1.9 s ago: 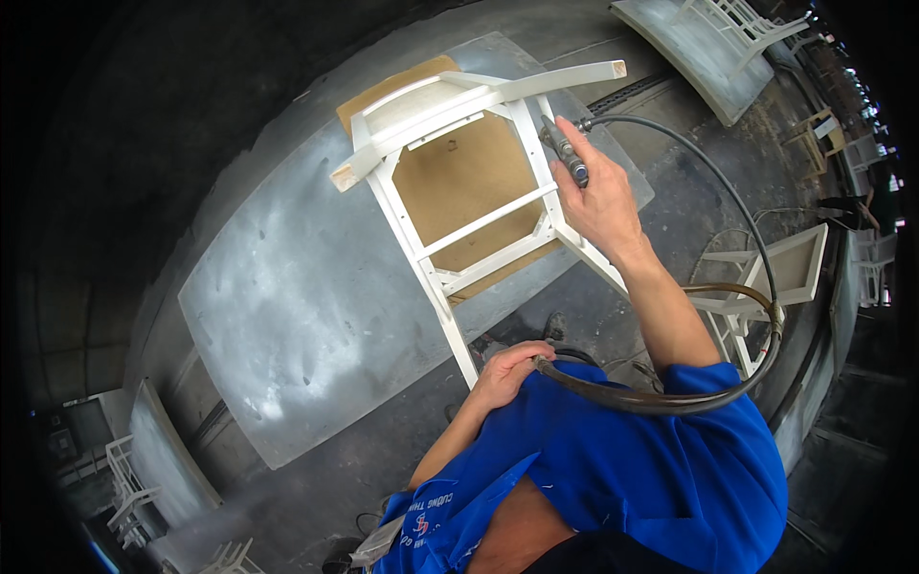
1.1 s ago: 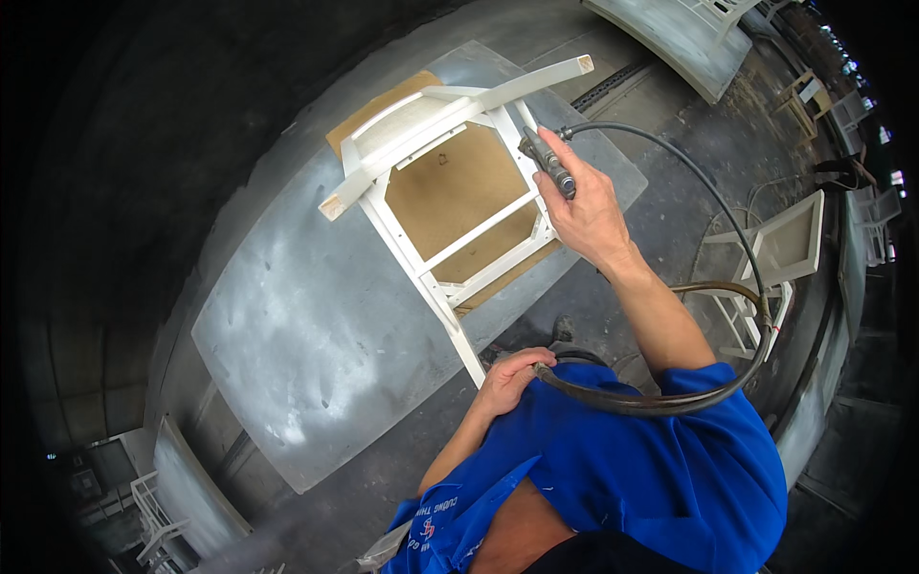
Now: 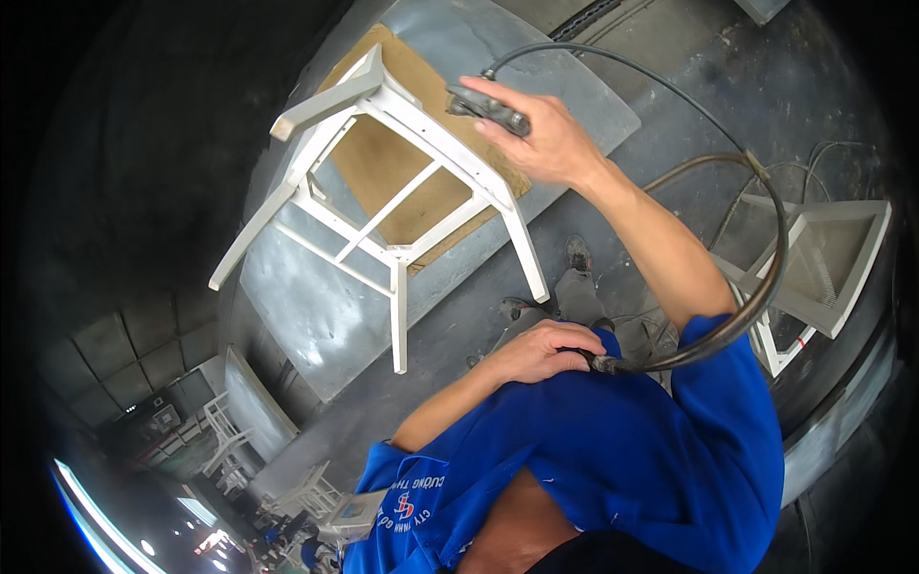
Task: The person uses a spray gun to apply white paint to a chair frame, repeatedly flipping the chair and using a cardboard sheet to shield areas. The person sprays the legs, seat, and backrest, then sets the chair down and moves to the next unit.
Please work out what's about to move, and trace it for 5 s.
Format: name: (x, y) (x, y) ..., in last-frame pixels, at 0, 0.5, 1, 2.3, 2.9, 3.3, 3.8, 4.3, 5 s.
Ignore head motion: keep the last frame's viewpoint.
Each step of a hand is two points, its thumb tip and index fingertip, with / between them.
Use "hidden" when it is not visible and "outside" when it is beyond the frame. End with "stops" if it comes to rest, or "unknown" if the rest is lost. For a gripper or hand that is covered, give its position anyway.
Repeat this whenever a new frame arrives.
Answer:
grey metal spray gun with hose: (485, 108) (528, 148) (549, 160) (543, 155) (535, 162) (518, 263) (491, 341) (310, 357) (430, 310)
left hand: (587, 366)/(601, 350) (597, 346)/(611, 330) (597, 340)/(613, 324) (578, 361)/(592, 347) (561, 377)/(575, 363) (563, 395)/(577, 382) (499, 426)/(512, 418) (454, 441)/(464, 433) (449, 443)/(459, 437)
right hand: (479, 126)/(464, 84) (524, 158)/(503, 129) (545, 175)/(525, 145) (532, 167)/(513, 127) (528, 182)/(516, 140) (522, 283)/(486, 235) (494, 347)/(471, 311) (309, 375)/(307, 335) (430, 319)/(414, 285)

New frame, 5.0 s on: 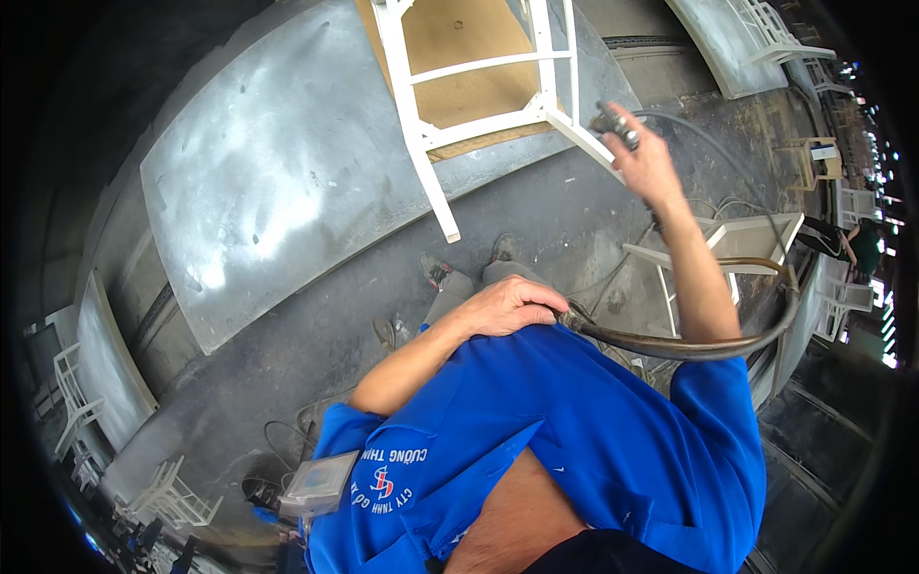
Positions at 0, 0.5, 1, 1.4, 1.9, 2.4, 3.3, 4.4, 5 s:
grey metal spray gun with hose: (616, 126) (529, 180) (593, 169) (532, 196) (476, 200) (373, 173) (336, 72) (318, 96) (356, 197)
left hand: (552, 320)/(563, 311) (544, 317)/(555, 305) (553, 313)/(563, 304) (551, 314)/(561, 304) (475, 316)/(491, 308) (306, 330)/(314, 321) (273, 329)/(281, 320) (271, 338)/(279, 331) (281, 350)/(291, 347)
right hand: (611, 134)/(611, 100) (521, 187)/(520, 156) (582, 172)/(595, 145) (525, 204)/(529, 171) (466, 214)/(473, 167) (365, 183)/(379, 150) (329, 78)/(341, 41) (308, 108)/(322, 69) (349, 206)/(362, 172)

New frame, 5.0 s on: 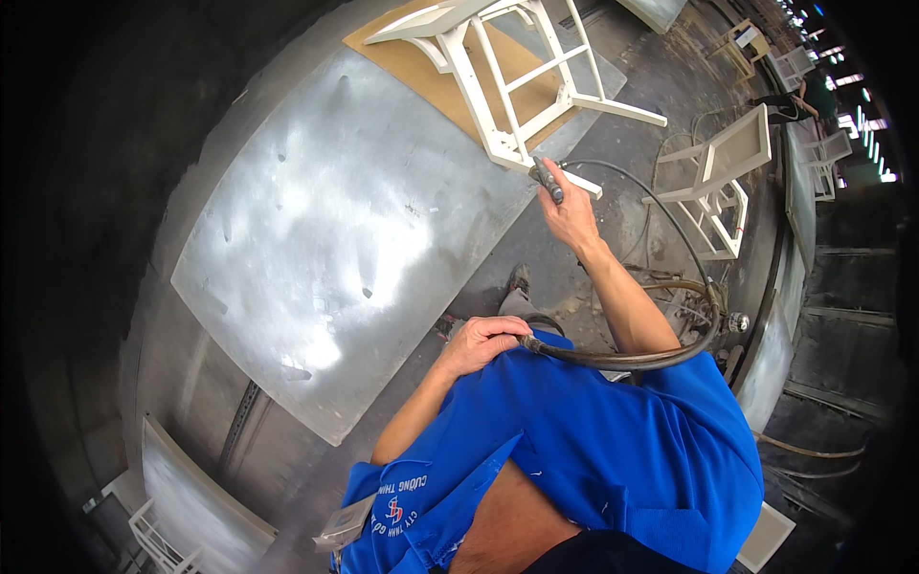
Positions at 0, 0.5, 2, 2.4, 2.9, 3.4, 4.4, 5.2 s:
grey metal spray gun with hose: (547, 178) (582, 94) (661, 80) (694, 125) hidden hidden hidden hidden
white chair with mesh back: (510, 75) (510, 75) (510, 75) (510, 75) (510, 75) (501, 69) (514, 44) (522, 37)
left hand: (515, 345)/(527, 334) (538, 324)/(549, 313) (604, 248)/(614, 242) (718, 252)/(728, 248) (731, 188)/(744, 187) (579, 172)/(542, 174) (564, 197)/(540, 203) (416, 17)/(399, 43)
right hand: (543, 188)/(547, 157) (571, 102)/(578, 64) (657, 89)/(658, 61) (686, 137)/(690, 101) (749, 42)/(728, 23) (690, 33)/(677, 17) outside (692, 56)/(673, 24)

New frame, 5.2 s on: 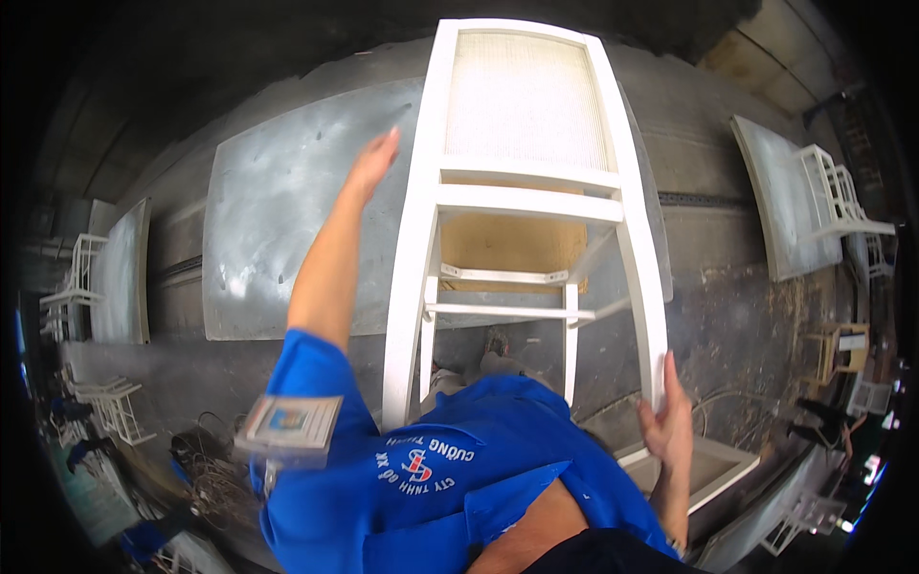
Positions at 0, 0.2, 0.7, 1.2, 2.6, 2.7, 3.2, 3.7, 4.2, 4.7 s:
white chair with mesh back: (524, 215) (531, 205) (467, 169) (300, 143) (372, 106) stops
brown cardboard sheet: (513, 237) (513, 237) (513, 237) (513, 237) (521, 182) (520, 181) (521, 163) (443, 175) (226, 448) (149, 415)
left hand: (395, 137)/(392, 146) (465, 101)/(450, 105) (342, 73)/(319, 77) (160, 168)/(141, 171) (465, 288)/(460, 290) (466, 285)/(462, 288) (488, 225)/(478, 226) (407, 256)/(397, 247) (179, 478)/(175, 474) (84, 465)/(78, 462)
right hand: (646, 405)/(674, 350) (637, 415)/(674, 376) (612, 384)/(616, 363) (482, 280)/(482, 246) (740, 461)/(753, 442) (738, 459)/(751, 440) (738, 338)/(745, 312) (652, 233)/(648, 198) (391, 299)/(376, 262) (291, 315)/(278, 287)

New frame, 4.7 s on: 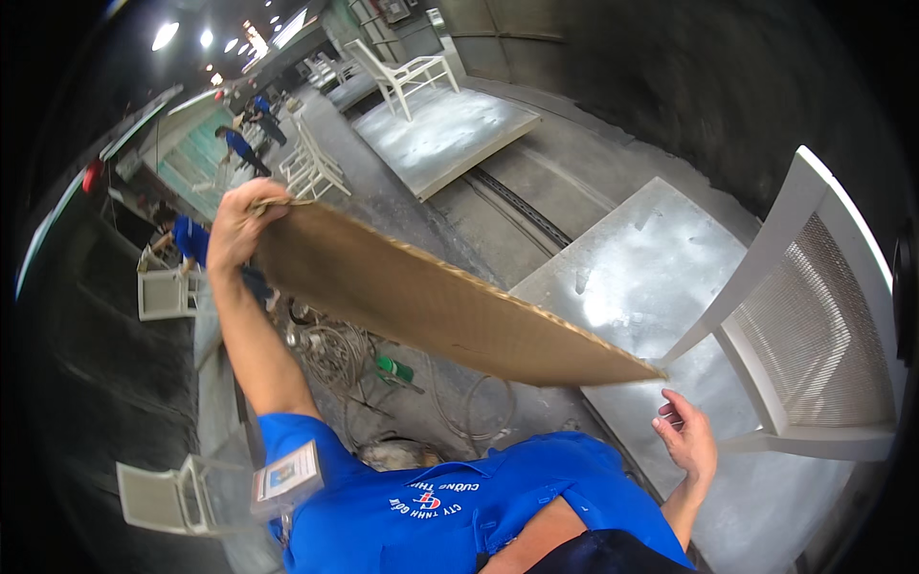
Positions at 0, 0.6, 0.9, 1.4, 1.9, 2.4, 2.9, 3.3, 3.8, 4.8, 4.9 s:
brown cardboard sheet: (438, 309) (337, 189) (318, 164) (347, 111) (362, 99) (376, 115) (417, 117) (439, 131) stops
left hand: (285, 213)/(282, 200) (240, 186)/(235, 178) (263, 184)/(258, 179) (280, 151)/(276, 149) (323, 156)/(319, 155) (354, 141)/(352, 142) (381, 140)/(381, 139) (387, 152)/(388, 152) (412, 155)/(416, 156) (360, 135)/(367, 139) (360, 139)/(368, 142)
right hand: (656, 426)/(666, 394) (573, 298)/(583, 273) (509, 252)/(519, 232) (470, 172)/(478, 159) (440, 150)/(444, 142) (403, 138)/(410, 132) (412, 125)/(422, 118) (403, 125)/(414, 118) (382, 122)/(394, 118) (422, 206)/(430, 209) (416, 216)/(423, 221)

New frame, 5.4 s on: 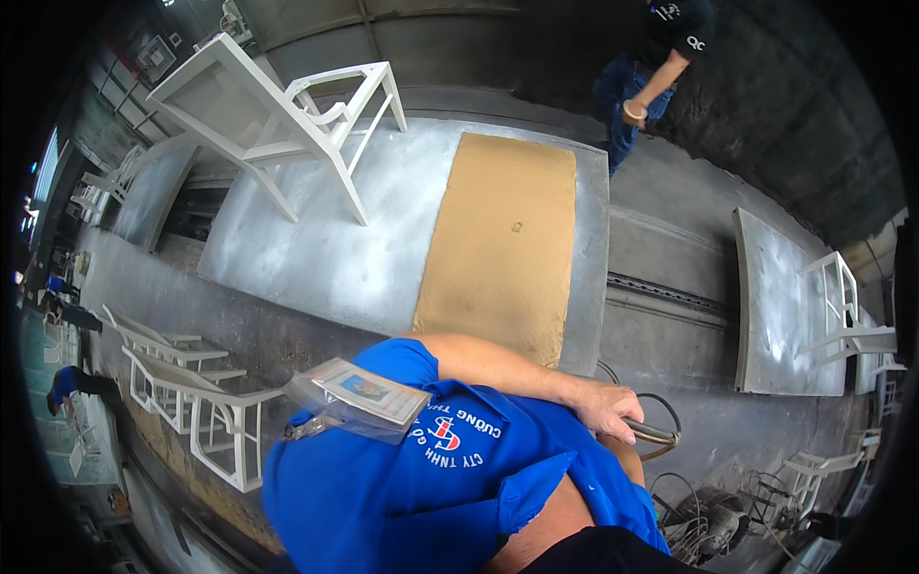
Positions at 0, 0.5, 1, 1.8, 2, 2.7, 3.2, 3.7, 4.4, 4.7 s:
grey metal spray gun with hose: hidden hidden (578, 317) (499, 308) (497, 272) (351, 169) (302, 144) (331, 166) (337, 165) (350, 167)
white chair with mesh back: (294, 126) (294, 126) (292, 126) (312, 171) (309, 194) (270, 208) (271, 204) (273, 201) (271, 200) (276, 209)
left hand: (624, 445)/(619, 433) (503, 439)/(514, 437) (256, 51)/(235, 38) (154, 109)/(161, 117) (132, 158)/(147, 157) (102, 189)/(147, 157) (124, 184)/(145, 164) (139, 172)/(144, 163) (103, 186)/(145, 160) (98, 194)/(141, 165)
right hand: (594, 454)/(599, 457) (563, 360)/(560, 366) (562, 314)/(595, 300) (485, 314)/(513, 291) (484, 281)/(510, 252) (336, 175)/(358, 148) (290, 153)/(307, 125) (314, 170)/(340, 148) (319, 172)/(345, 146) (332, 172)/(358, 140)

